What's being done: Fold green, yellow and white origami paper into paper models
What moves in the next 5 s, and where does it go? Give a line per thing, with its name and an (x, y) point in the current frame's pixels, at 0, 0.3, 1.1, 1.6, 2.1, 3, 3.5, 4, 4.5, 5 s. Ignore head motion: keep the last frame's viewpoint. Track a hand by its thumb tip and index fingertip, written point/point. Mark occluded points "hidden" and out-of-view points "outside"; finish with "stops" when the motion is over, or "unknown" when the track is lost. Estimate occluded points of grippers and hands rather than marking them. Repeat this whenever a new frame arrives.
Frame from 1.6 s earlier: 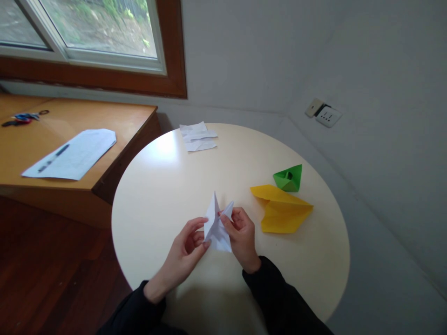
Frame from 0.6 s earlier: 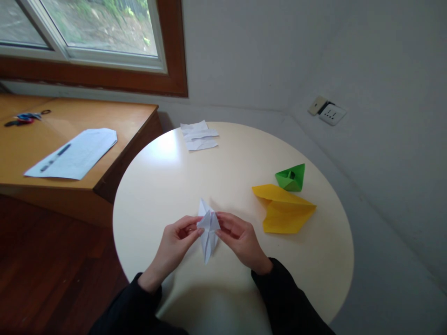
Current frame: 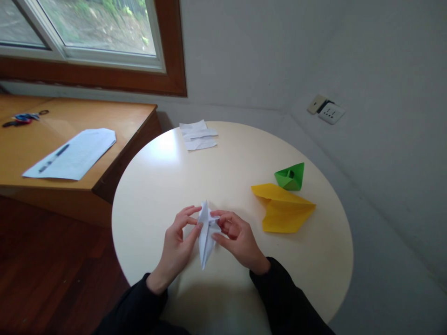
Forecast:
white folded origami paper: (207, 231) (209, 223) (210, 220) (208, 222) (209, 223) stops
left hand: (201, 224)/(203, 227) (201, 224)/(202, 224) (209, 221)/(204, 219) (206, 219)/(204, 221) (208, 224)/(202, 223) (207, 221)/(203, 222) (208, 221)/(208, 223) (212, 222)/(216, 218) (213, 224)/(213, 221) (211, 223)/(208, 224)
right hand: (213, 236)/(220, 227) (215, 227)/(218, 221) (219, 225)/(212, 220) (215, 228)/(209, 221) (216, 228)/(212, 219) (217, 224)/(217, 213) (218, 224)/(219, 212) (218, 227)/(218, 214) (217, 224)/(224, 209) (217, 222)/(218, 212)

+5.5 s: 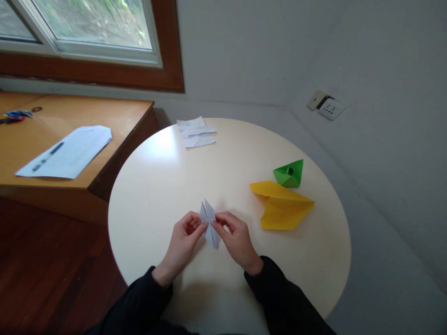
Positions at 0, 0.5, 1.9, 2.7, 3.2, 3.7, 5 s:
white folded origami paper: (210, 223) (213, 219) (200, 212) (198, 205) (196, 205) (195, 203) (200, 211)
left hand: (209, 222)/(205, 223) (210, 221)/(205, 218) (206, 219)/(208, 217) (204, 216)/(207, 212) (201, 212)/(195, 210) (200, 210)/(200, 214) (205, 214)/(196, 223)
right hand: (212, 222)/(209, 219) (215, 218)/(220, 214) (207, 220)/(202, 219) (211, 223)/(197, 209) (205, 224)/(194, 211) (205, 225)/(192, 209) (209, 219)/(203, 208)

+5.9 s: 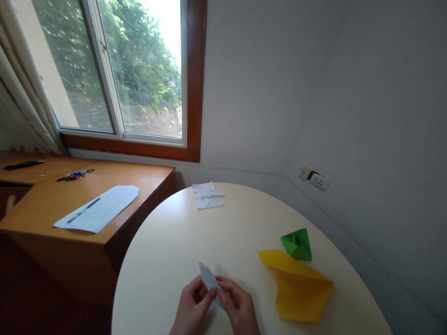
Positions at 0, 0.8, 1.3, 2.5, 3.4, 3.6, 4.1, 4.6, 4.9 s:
white folded origami paper: (211, 284) (217, 297) (218, 296) (215, 290) (218, 290) (219, 289) (218, 289) (214, 297) (215, 295)
left hand: (220, 289)/(219, 285) (221, 287)/(214, 291) (219, 290)/(221, 289) (219, 292)/(217, 283) (219, 292)/(219, 293) (217, 287)/(217, 289) (220, 291)/(218, 291) (213, 282)/(210, 298) (211, 280)/(208, 296)
right hand: (218, 290)/(213, 286) (218, 290)/(220, 292) (220, 289)/(219, 288) (216, 293)/(214, 284) (222, 294)/(221, 284) (222, 291)/(228, 270) (225, 285)/(225, 277) (219, 291)/(219, 294) (224, 287)/(220, 288)

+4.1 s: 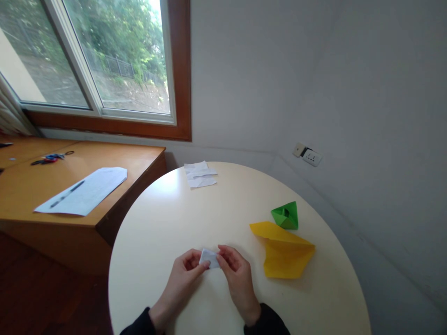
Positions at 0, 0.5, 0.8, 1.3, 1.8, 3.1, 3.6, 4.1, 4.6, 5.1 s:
left hand: (212, 261)/(210, 260) (205, 253)/(203, 267) (203, 252)/(200, 266) (199, 247)/(199, 260) (202, 250)/(201, 266) (208, 259)/(202, 255) (205, 254)/(202, 263) (210, 260)/(203, 262) (208, 257)/(202, 250) (207, 262)/(203, 252)
right hand: (216, 255)/(217, 248) (211, 260)/(211, 263) (215, 257)/(212, 258) (217, 258)/(214, 253) (202, 273)/(204, 255) (209, 260)/(207, 255) (206, 266)/(205, 252) (210, 262)/(209, 247) (215, 259)/(213, 244) (216, 260)/(213, 247)

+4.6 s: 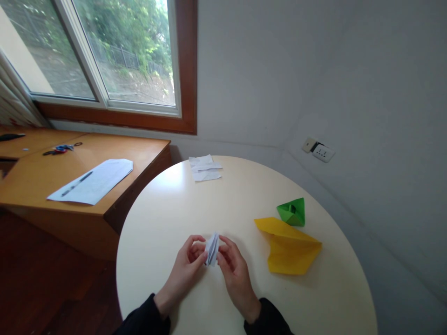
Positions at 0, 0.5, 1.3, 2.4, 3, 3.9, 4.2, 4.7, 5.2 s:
white folded origami paper: (212, 250) (210, 255) (208, 254) (211, 265) (211, 263) (205, 259) (205, 254) stops
left hand: (211, 250)/(206, 243) (210, 254)/(206, 245) (210, 252)/(204, 245) (217, 258)/(216, 258) (215, 255)/(212, 262) (209, 247)/(206, 251) (209, 245)/(205, 248) stops
right hand: (218, 252)/(217, 237) (219, 253)/(217, 240) (217, 252)/(219, 254) (215, 257)/(213, 259) (214, 260)/(214, 265) (206, 266)/(204, 261) (207, 259)/(206, 258) stops

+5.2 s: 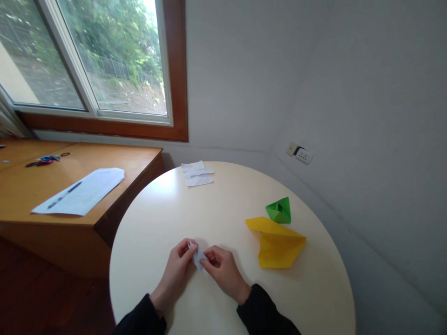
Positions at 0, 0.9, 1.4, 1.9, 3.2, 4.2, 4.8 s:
white folded origami paper: (198, 256) (199, 257) (198, 257) (208, 220) (215, 220) (218, 220) (219, 220)
left hand: (200, 246)/(197, 250) (200, 245)/(197, 250) (199, 245)/(196, 250) (209, 212)/(205, 217) (211, 212)/(211, 215) (214, 214)/(212, 219) (208, 210)/(207, 214)
right hand: (201, 260)/(200, 261) (201, 259)/(200, 259) (201, 259)/(200, 259) (211, 226)/(211, 223) (216, 223)/(220, 216) (220, 220)/(222, 217) (223, 220)/(227, 214)

